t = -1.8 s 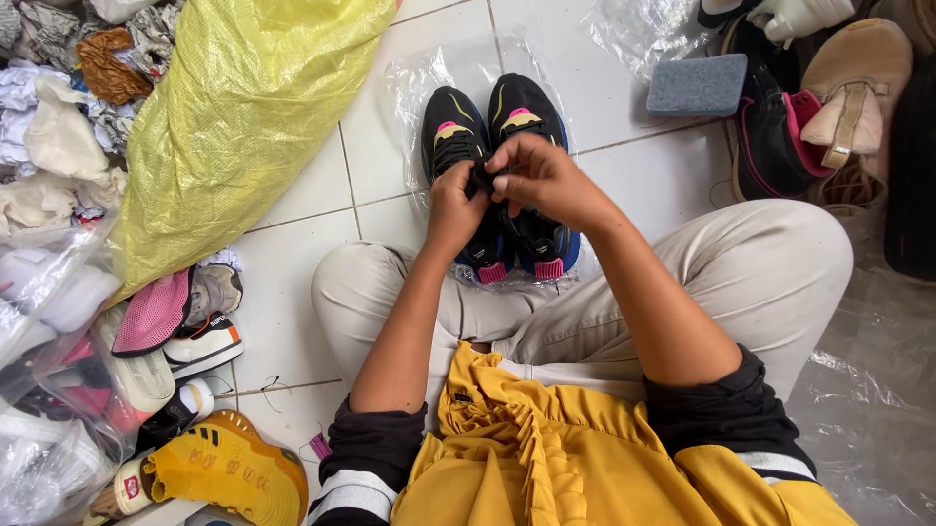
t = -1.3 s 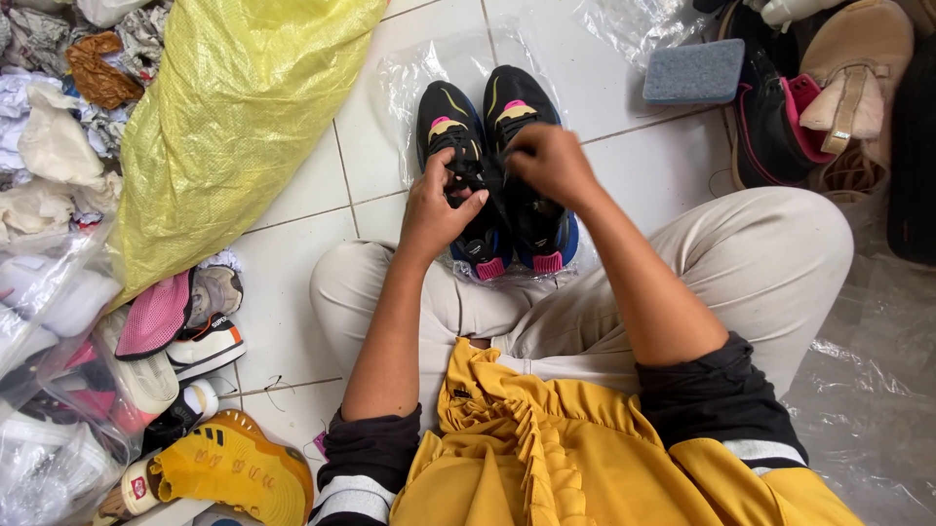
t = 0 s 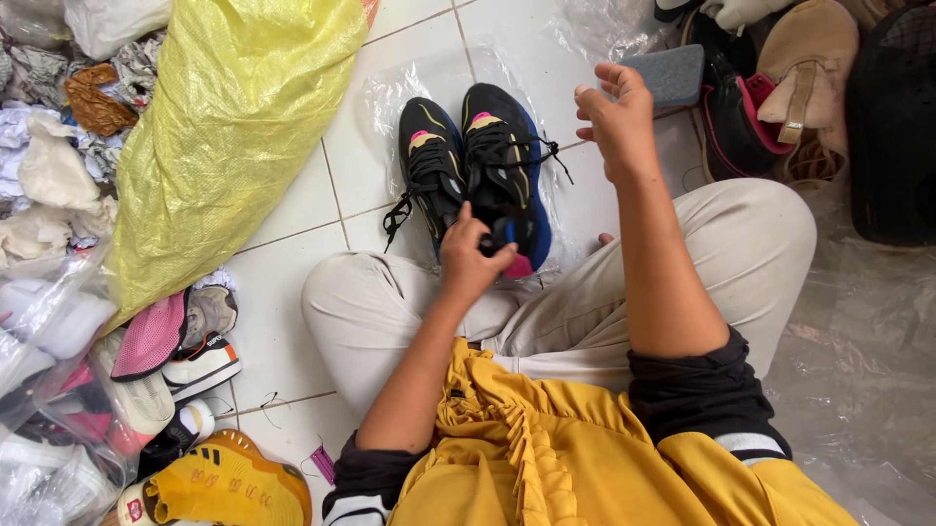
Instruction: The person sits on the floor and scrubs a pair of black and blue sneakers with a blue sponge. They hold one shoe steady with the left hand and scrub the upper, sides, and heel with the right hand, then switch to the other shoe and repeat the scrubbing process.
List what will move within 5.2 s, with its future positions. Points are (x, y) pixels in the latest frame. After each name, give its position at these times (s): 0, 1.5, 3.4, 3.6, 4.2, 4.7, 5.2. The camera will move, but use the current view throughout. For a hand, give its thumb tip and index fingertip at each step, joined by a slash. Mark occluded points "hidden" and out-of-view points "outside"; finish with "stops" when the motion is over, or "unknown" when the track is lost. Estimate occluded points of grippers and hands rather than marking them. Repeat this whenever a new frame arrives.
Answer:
black and blue sneaker: (436, 172) (436, 172) (444, 196) (443, 189) (429, 148) stops
black and blue sneaker: (505, 172) (491, 189) (527, 205) (527, 205) (527, 205) (524, 200) (496, 190)
blue sponge: (665, 79) (665, 79) (665, 79) (665, 79) (628, 106) (606, 131) (595, 96)
left hand: (511, 247)/(488, 239) (455, 244)/(424, 222) (513, 276)/(494, 228) (483, 240)/(488, 226) (445, 215)/(453, 212) (521, 264)/(496, 251) (427, 259)/(411, 227)
right hand: (581, 88)/(594, 69) (535, 178)/(554, 161) (928, 313)/(916, 310) (625, 215)/(647, 171) (611, 160)/(619, 108) (604, 175)/(616, 133) (591, 112)/(617, 84)

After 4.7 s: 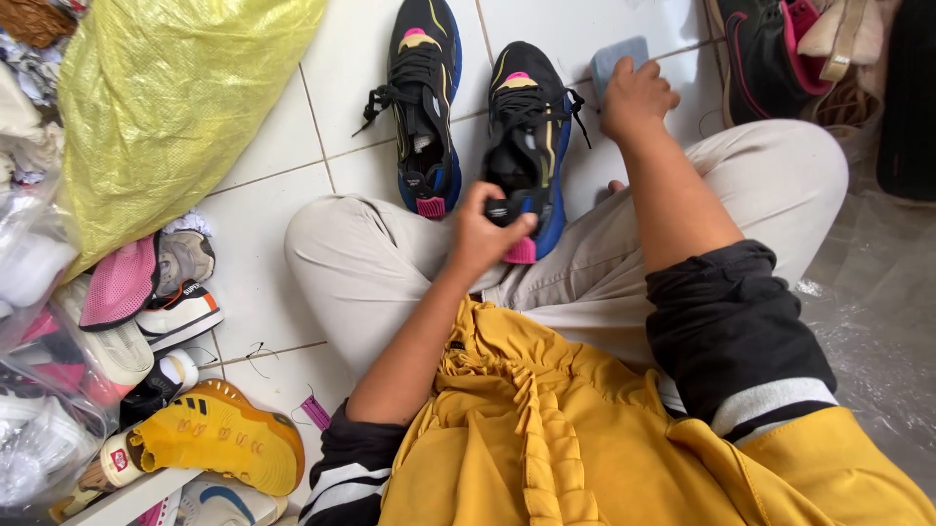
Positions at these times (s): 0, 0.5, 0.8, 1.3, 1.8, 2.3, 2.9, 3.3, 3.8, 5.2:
black and blue sneaker: (526, 146) (496, 133) (497, 128) (503, 143) (491, 146) (502, 136) (494, 146) (500, 139) (498, 147) (526, 139)
blue sponge: (620, 69) (618, 22) (505, 168) (612, 26) (514, 156) (488, 252) (526, 139) (463, 266) (580, 53) (596, 42)
left hand: (523, 217)/(496, 202) (421, 209)/(402, 172) (435, 203)/(408, 171) (435, 209)/(412, 172) (462, 198)/(420, 171) (455, 186)/(424, 166) (456, 190)/(424, 165) (456, 187)/(426, 162) (459, 191)/(430, 162) (487, 230)/(491, 172)
right hand: (612, 121)/(629, 73) (612, 42)/(642, 9) (556, 199)/(495, 117) (597, 89)/outside (500, 188)/(529, 126) (526, 254)/(506, 240) (507, 174)/(534, 132) (459, 306)/(470, 249) (573, 89)/(597, 47) (597, 94)/(627, 14)

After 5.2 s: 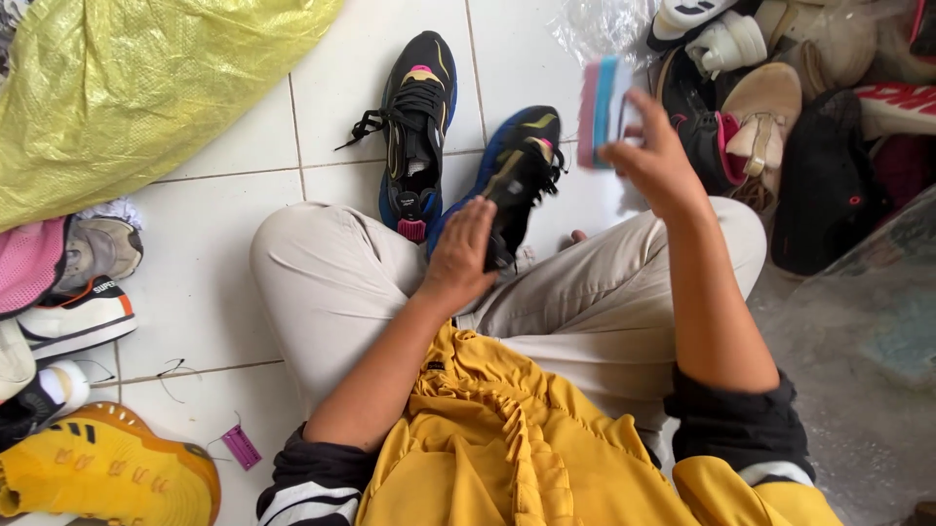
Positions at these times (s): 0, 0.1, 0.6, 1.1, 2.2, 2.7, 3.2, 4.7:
blue sponge: (605, 113) (611, 85) (588, 122) (542, 193) (582, 110) (567, 104) (524, 172) (528, 140)
left hand: (474, 260)/(491, 205) (487, 248)/(516, 221) (485, 236)/(520, 220) (476, 227)/(497, 202) (454, 236)/(482, 200) (456, 223)/(471, 188) stops
right hand: (603, 153)/(627, 96) (595, 132)/(634, 67) (577, 162)/(604, 107) (543, 234)/(561, 167) (572, 129)/(581, 108) (557, 140)/(586, 93) (527, 203)/(536, 156) (536, 172)/(537, 133)

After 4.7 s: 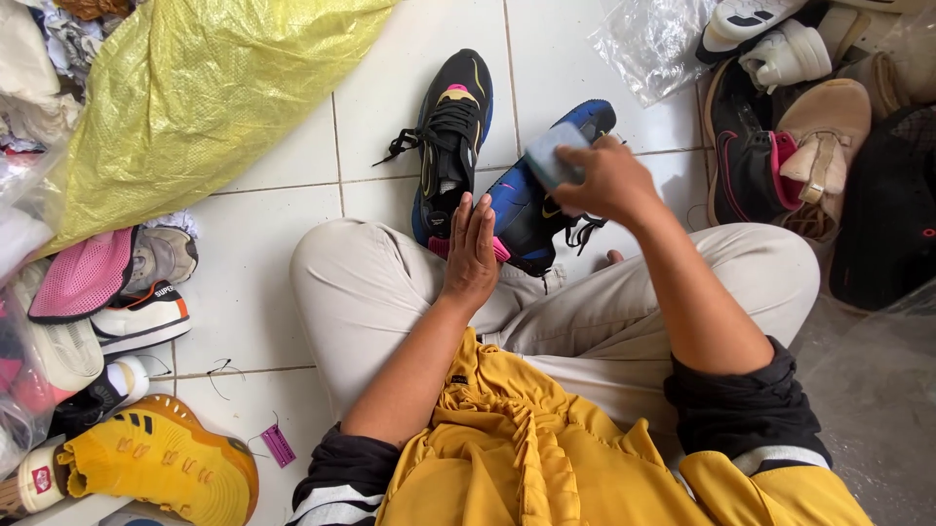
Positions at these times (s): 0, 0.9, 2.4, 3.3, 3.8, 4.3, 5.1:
black and blue sneaker: (538, 190) (536, 166) (531, 155) stops
blue sponge: (557, 156) (529, 280) (542, 167) (597, 120) (589, 166) (630, 111) (580, 170)
left hand: (484, 235)/(491, 209) (498, 228)/(461, 202) (500, 234)/(456, 192) (519, 238)/(464, 190) stops
right hand: (564, 189)/(567, 149) (561, 274)/(519, 244) (585, 190)/(564, 155) (596, 139)/(611, 117) (586, 167)/(593, 164) (624, 153)/(640, 104) (583, 214)/(596, 142)

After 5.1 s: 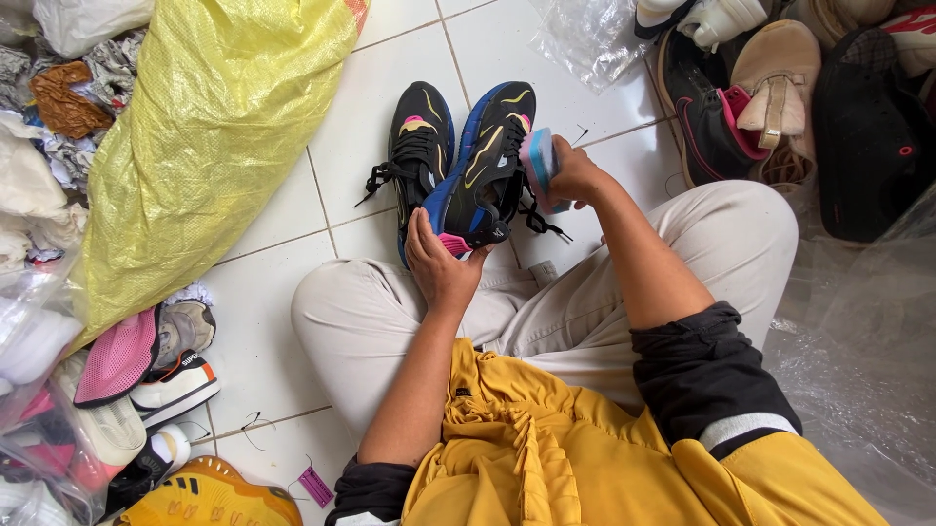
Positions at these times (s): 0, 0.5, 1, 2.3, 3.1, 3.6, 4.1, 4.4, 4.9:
black and blue sneaker: (486, 168) (484, 166) (484, 168) (501, 174) (509, 163) (496, 164) stops
blue sponge: (541, 168) (540, 100) (541, 157) (527, 131) (527, 191) (491, 237) (496, 279) (546, 115) (510, 175)
left hand: (494, 245)/(422, 210) (495, 242)/(419, 210) (495, 246)/(421, 212) (509, 210)/(455, 183) (499, 229)/(466, 197) (473, 217)/(469, 203) (454, 205)/(478, 203) (453, 211)/(468, 195) (457, 212)/(465, 197)
right hand: (553, 209)/(552, 138) (551, 150)/(561, 76) (530, 182)/(550, 140) (548, 178)/(540, 110) (513, 228)/(552, 168) (488, 275)/(518, 213) (511, 301)/(494, 236) (532, 147)/(571, 94) (515, 211)/(525, 161)

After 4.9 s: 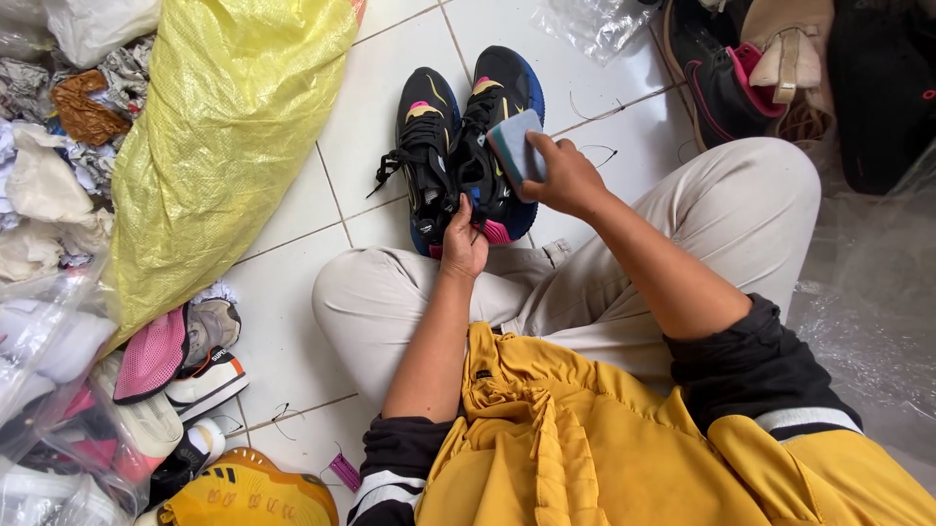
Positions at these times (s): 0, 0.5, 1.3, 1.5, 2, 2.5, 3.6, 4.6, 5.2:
black and blue sneaker: (499, 143) (496, 141) (495, 141) (497, 146) (507, 143) (516, 150) (491, 133) (497, 133) (503, 114)
blue sponge: (518, 150) (498, 220) (529, 122) (530, 78) (521, 152) (533, 200) (521, 187) (531, 225) (577, 137)
left hand: (466, 193)/(474, 178) (463, 194)/(480, 189) (456, 188)/(474, 172) (463, 194)/(476, 178) (485, 202)/(471, 185) (515, 208)/(478, 189) (491, 188)/(462, 174) (484, 204)/(487, 204) (461, 181)/(458, 167)
right hand: (524, 186)/(531, 136) (499, 263)/(508, 207) (544, 151)/(546, 103) (536, 119)/(540, 72) (529, 188)/(530, 154) (534, 227)/(536, 195) (515, 221)/(525, 174) (533, 241)/(534, 207) (581, 168)/(592, 125)

